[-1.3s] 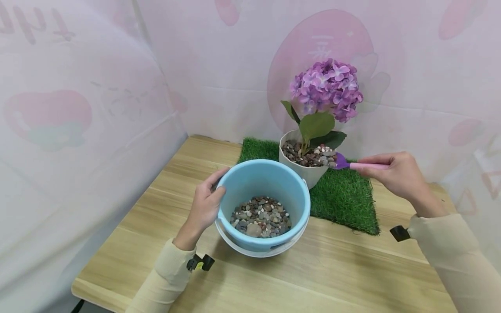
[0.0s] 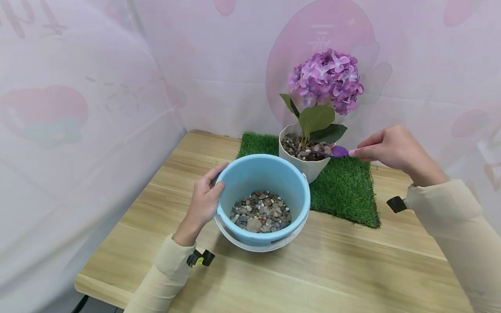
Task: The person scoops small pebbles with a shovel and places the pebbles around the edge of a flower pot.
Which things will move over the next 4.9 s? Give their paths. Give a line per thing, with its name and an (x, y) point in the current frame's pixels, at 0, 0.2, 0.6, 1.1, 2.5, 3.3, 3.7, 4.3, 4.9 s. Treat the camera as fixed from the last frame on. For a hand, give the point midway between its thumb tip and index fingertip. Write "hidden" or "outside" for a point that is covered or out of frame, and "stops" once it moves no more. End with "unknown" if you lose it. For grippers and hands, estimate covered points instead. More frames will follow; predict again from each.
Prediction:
small purple shovel with pink handle: (346, 152) (346, 150) (346, 145) (344, 146) (324, 154) (290, 176) (284, 184) (277, 191) (271, 195)
right hand: (344, 152) (344, 150) (344, 148) (342, 148) (326, 160) (294, 181) (288, 186) (278, 187) (272, 191)

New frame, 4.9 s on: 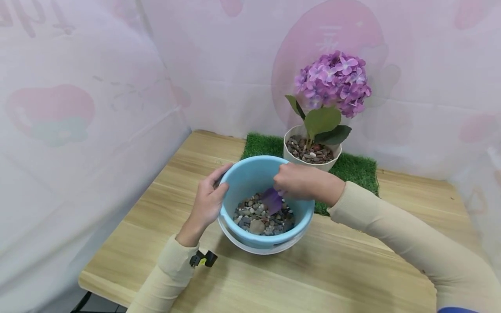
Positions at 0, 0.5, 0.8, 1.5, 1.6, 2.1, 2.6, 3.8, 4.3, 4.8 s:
small purple shovel with pink handle: (276, 197) (262, 211) (262, 209) (267, 199) (268, 198) (276, 191) (290, 186) (330, 174) (344, 162) (346, 154)
right hand: (277, 193) (258, 210) (257, 209) (271, 197) (273, 197) (284, 191) (297, 186) (342, 177) (355, 165) (353, 157)

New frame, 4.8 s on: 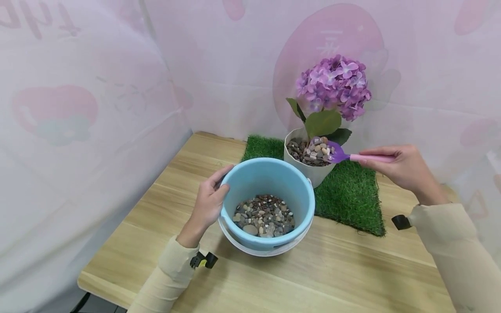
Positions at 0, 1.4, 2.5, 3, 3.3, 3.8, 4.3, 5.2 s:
small purple shovel with pink handle: (346, 156) (333, 157) (340, 153) (346, 146) (345, 145) (334, 151) (314, 172) (294, 190)
right hand: (353, 160) (337, 161) (341, 159) (347, 154) (350, 153) (341, 159) (318, 177) (293, 191)

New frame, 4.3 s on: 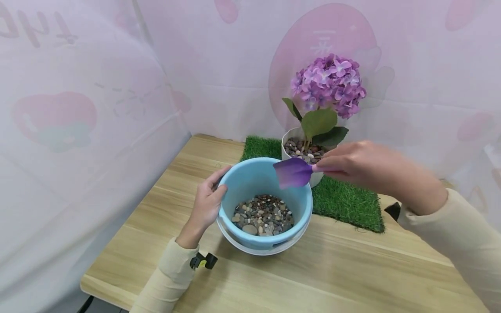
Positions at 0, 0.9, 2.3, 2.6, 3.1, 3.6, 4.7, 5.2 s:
small purple shovel with pink handle: (309, 170) (291, 188) (276, 216) (270, 218) (266, 204) (271, 194) (305, 185) (321, 176)
right hand: (313, 175) (290, 190) (269, 216) (263, 216) (266, 203) (276, 194) (313, 187) (331, 179)

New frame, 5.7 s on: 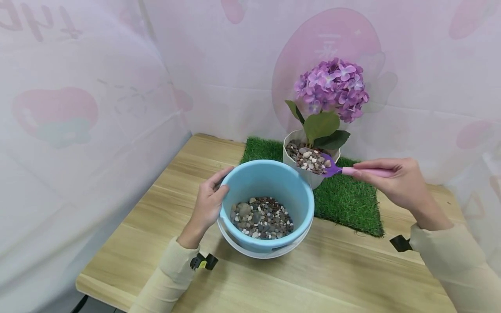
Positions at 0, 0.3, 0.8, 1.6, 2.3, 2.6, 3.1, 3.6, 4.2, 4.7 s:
small purple shovel with pink handle: (340, 170) (343, 166) (346, 160) (346, 154) (344, 153) (342, 154) (341, 154) (341, 154) (343, 149) (352, 143)
right hand: (349, 172) (351, 167) (353, 162) (351, 156) (350, 156) (346, 156) (346, 156) (345, 157) (349, 154) (355, 149)

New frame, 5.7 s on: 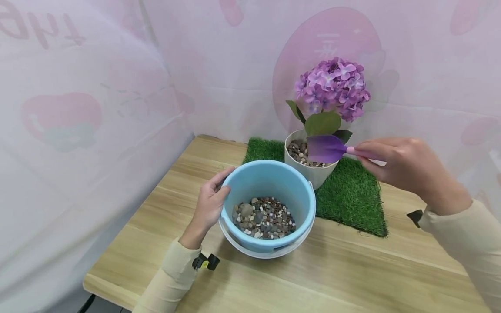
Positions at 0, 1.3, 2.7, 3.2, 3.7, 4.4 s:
small purple shovel with pink handle: (344, 150) (291, 189) (268, 219) (266, 214) (271, 201) (289, 192)
right hand: (349, 154) (294, 192) (262, 215) (263, 210) (273, 199) (296, 191)

